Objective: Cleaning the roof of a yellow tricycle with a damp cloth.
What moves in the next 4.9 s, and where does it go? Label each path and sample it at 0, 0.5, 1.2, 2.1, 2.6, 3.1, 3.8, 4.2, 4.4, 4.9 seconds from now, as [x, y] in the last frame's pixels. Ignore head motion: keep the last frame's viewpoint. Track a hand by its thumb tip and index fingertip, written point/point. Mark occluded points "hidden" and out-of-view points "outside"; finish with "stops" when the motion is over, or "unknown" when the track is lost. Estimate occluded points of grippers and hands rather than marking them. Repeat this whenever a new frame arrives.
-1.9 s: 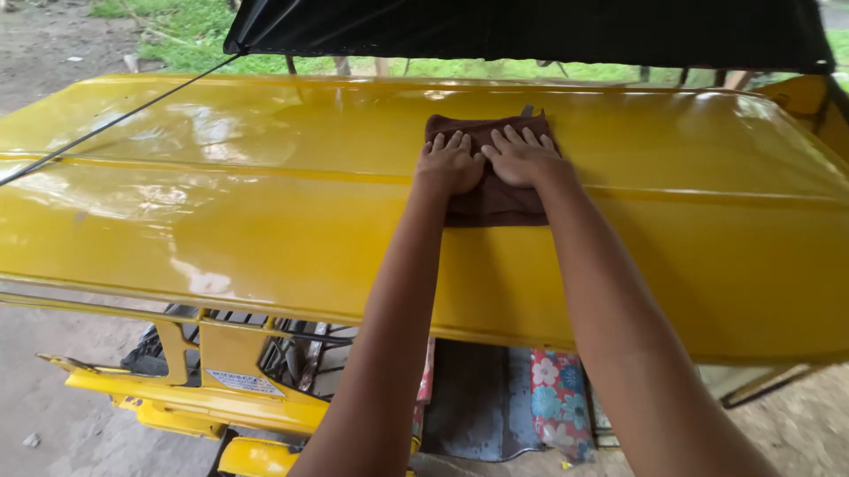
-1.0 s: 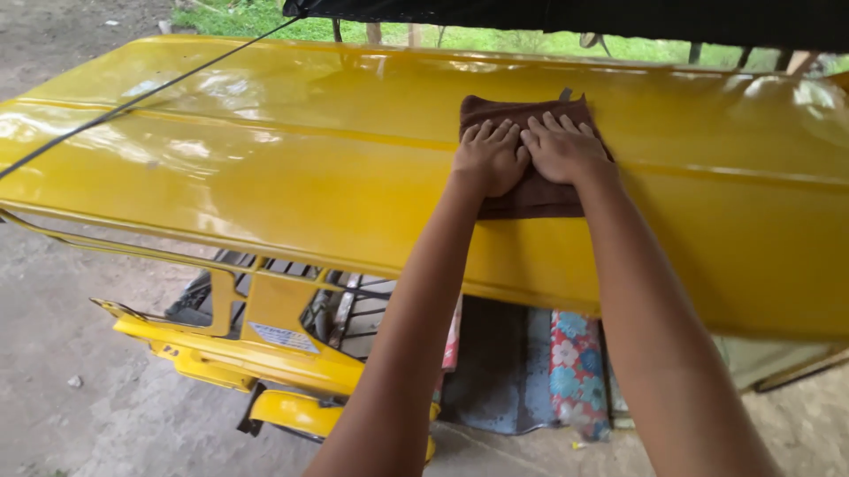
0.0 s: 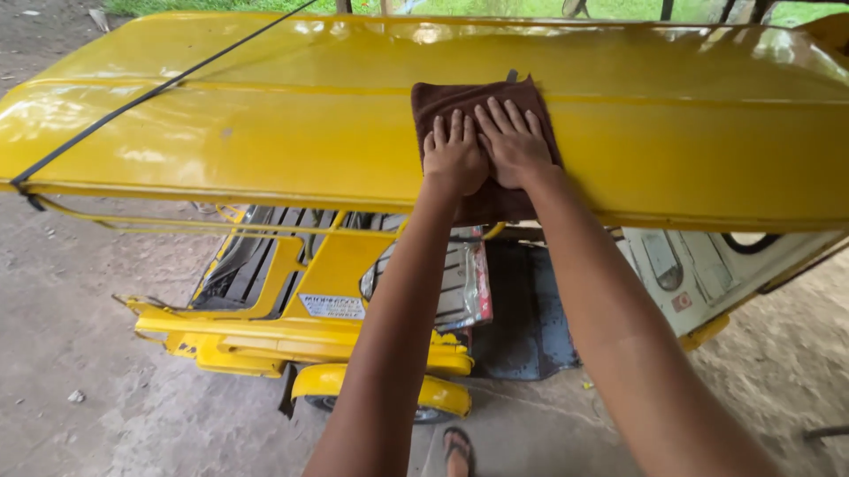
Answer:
brown cloth: [487, 152] [476, 90] [472, 85] [464, 164] [468, 112] [462, 75] [461, 96] [444, 164] [438, 179] [446, 145]
left hand: [480, 147]/[466, 114] [465, 74]/[453, 58] [461, 76]/[451, 58] [452, 166]/[446, 130] [458, 100]/[450, 75] [453, 62]/[443, 42] [450, 89]/[443, 69] [431, 169]/[428, 133] [425, 192]/[420, 157] [432, 119]/[426, 98]
right hand: [483, 140]/[479, 106] [468, 67]/[468, 54] [464, 65]/[466, 53] [456, 154]/[462, 122] [459, 90]/[463, 74] [460, 67]/[451, 47] [451, 78]/[455, 66] [435, 155]/[442, 125] [429, 179]/[435, 145] [439, 127]/[440, 99]

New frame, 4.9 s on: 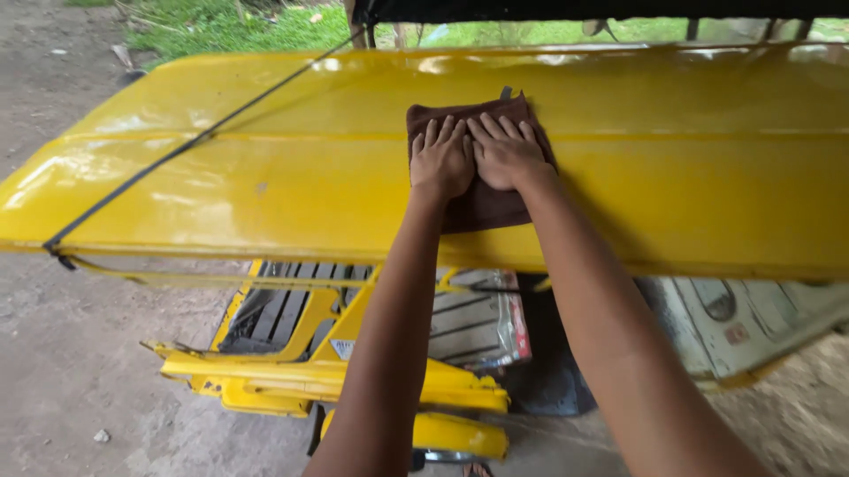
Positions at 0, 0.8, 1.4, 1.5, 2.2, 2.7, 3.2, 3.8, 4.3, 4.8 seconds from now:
brown cloth: [480, 164] [473, 98] [477, 154] [477, 173] [469, 189] [466, 128] [461, 109] [459, 170] [450, 229] [453, 179]
left hand: [468, 140]/[460, 119] [465, 84]/[457, 68] [466, 142]/[459, 115] [466, 163]/[460, 134] [458, 165]/[449, 137] [454, 100]/[446, 83] [449, 88]/[440, 72] [445, 147]/[436, 122] [435, 225]/[428, 189] [440, 154]/[432, 127]
right hand: [474, 148]/[473, 119] [472, 81]/[470, 63] [471, 136]/[474, 113] [471, 156]/[474, 130] [462, 158]/[465, 132] [459, 94]/[459, 78] [453, 82]/[455, 65] [451, 143]/[453, 119] [441, 218]/[447, 183] [444, 148]/[449, 123]

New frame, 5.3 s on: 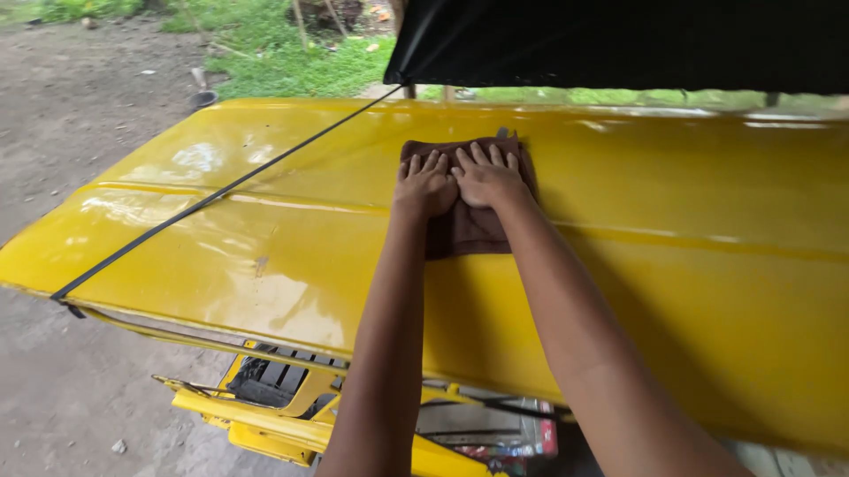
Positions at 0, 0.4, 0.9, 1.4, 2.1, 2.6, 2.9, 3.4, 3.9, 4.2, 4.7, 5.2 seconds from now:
brown cloth: [467, 197] [464, 198] [458, 266] [426, 334] [442, 258] [449, 210] [452, 206] [436, 291] [418, 349] [431, 315] [441, 229] [443, 212]
left hand: [451, 176]/[442, 153] [450, 180]/[441, 155] [437, 247]/[435, 217] [409, 331]/[406, 289] [425, 233]/[427, 208] [435, 191]/[435, 166] [436, 192]/[434, 164] [417, 278]/[421, 240] [400, 354]/[402, 311] [413, 302]/[416, 264] [428, 213]/[428, 188] [428, 200]/[427, 176]
right hand: [456, 169]/[461, 146] [454, 177]/[458, 155] [440, 241]/[448, 215] [412, 325]/[424, 281] [429, 227]/[444, 203] [438, 185]/[447, 159] [439, 187]/[449, 162] [424, 269]/[437, 235] [410, 342]/[425, 299] [419, 292]/[434, 255] [431, 206]/[439, 182] [431, 194]/[440, 171]

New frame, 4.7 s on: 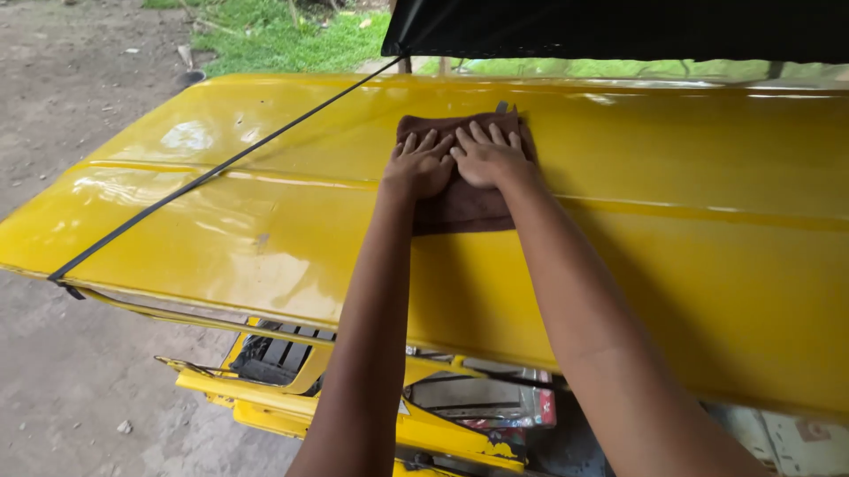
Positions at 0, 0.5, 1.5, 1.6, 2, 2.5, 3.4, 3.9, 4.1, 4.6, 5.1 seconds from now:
brown cloth: [464, 174] [465, 158] [433, 293] [430, 299] [439, 273] [461, 185] [459, 190] [423, 290] [409, 310] [414, 288] [433, 180]
left hand: [451, 157]/[450, 134] [451, 145]/[449, 123] [413, 295]/[412, 251] [410, 300]/[408, 257] [421, 261]/[418, 220] [445, 172]/[438, 144] [443, 184]/[433, 159] [406, 291]/[400, 250] [393, 320]/[386, 275] [396, 279]/[393, 239] [419, 173]/[412, 147]
right hand: [455, 149]/[461, 126] [455, 138]/[461, 116] [419, 280]/[433, 240] [417, 286]/[429, 246] [425, 250]/[435, 215] [448, 164]/[452, 142] [444, 173]/[451, 150] [411, 280]/[423, 240] [398, 306]/[411, 264] [401, 268]/[412, 232] [421, 163]/[430, 138]

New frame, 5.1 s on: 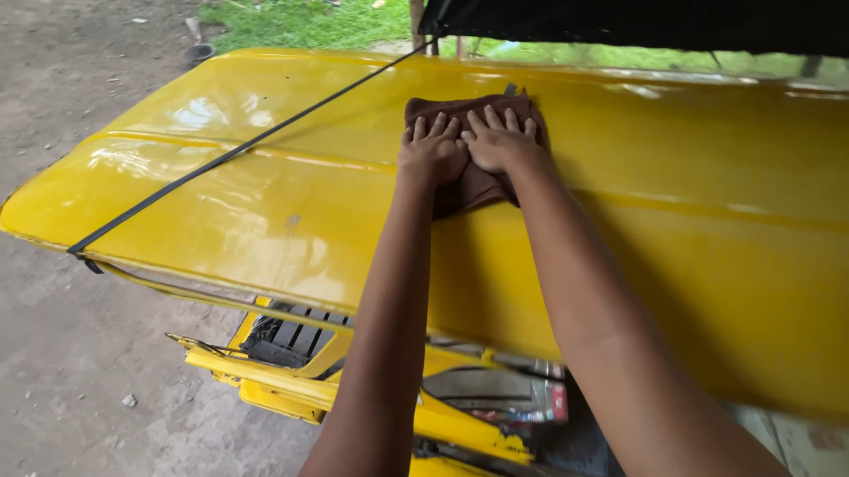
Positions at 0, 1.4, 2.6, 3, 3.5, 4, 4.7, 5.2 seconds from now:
brown cloth: [475, 152] [452, 218] [446, 228] [449, 173] [441, 143] [442, 182] [412, 270] [421, 218]
left hand: [462, 143]/[455, 118] [434, 209]/[429, 173] [436, 205]/[425, 173] [442, 154]/[431, 130] [432, 126]/[417, 107] [428, 168]/[413, 146] [398, 264]/[384, 229] [405, 200]/[396, 172]
right hand: [465, 133]/[473, 110] [439, 200]/[450, 171] [437, 209]/[444, 176] [445, 153]/[449, 130] [435, 124]/[437, 103] [430, 165]/[437, 144] [401, 261]/[409, 225] [409, 198]/[419, 172]

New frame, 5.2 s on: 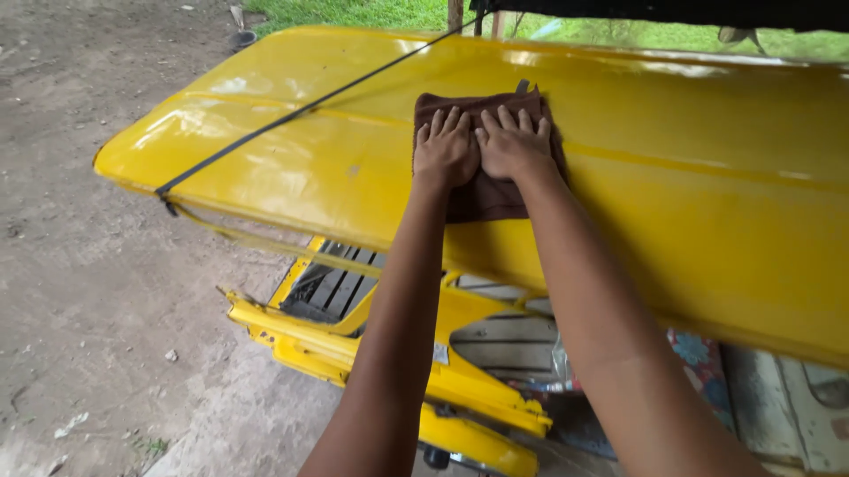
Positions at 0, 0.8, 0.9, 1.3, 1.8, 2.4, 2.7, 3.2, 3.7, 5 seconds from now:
brown cloth: [487, 156] [489, 114] [489, 115] [484, 156] [449, 205] [444, 221] [457, 220] [474, 209] [464, 199] [475, 107]
left hand: [474, 136]/[464, 111] [476, 96]/[466, 80] [475, 98]/[465, 80] [469, 139]/[454, 113] [435, 206]/[421, 169] [430, 218]/[417, 180] [445, 218]/[430, 181] [460, 202]/[447, 167] [450, 184]/[438, 155] [464, 97]/[452, 76]
right hand: [479, 133]/[486, 111] [480, 96]/[486, 75] [479, 97]/[485, 77] [473, 137]/[480, 112] [441, 204]/[451, 168] [437, 216]/[448, 180] [450, 215]/[460, 180] [469, 200]/[476, 167] [457, 183]/[465, 156] [470, 92]/[475, 70]

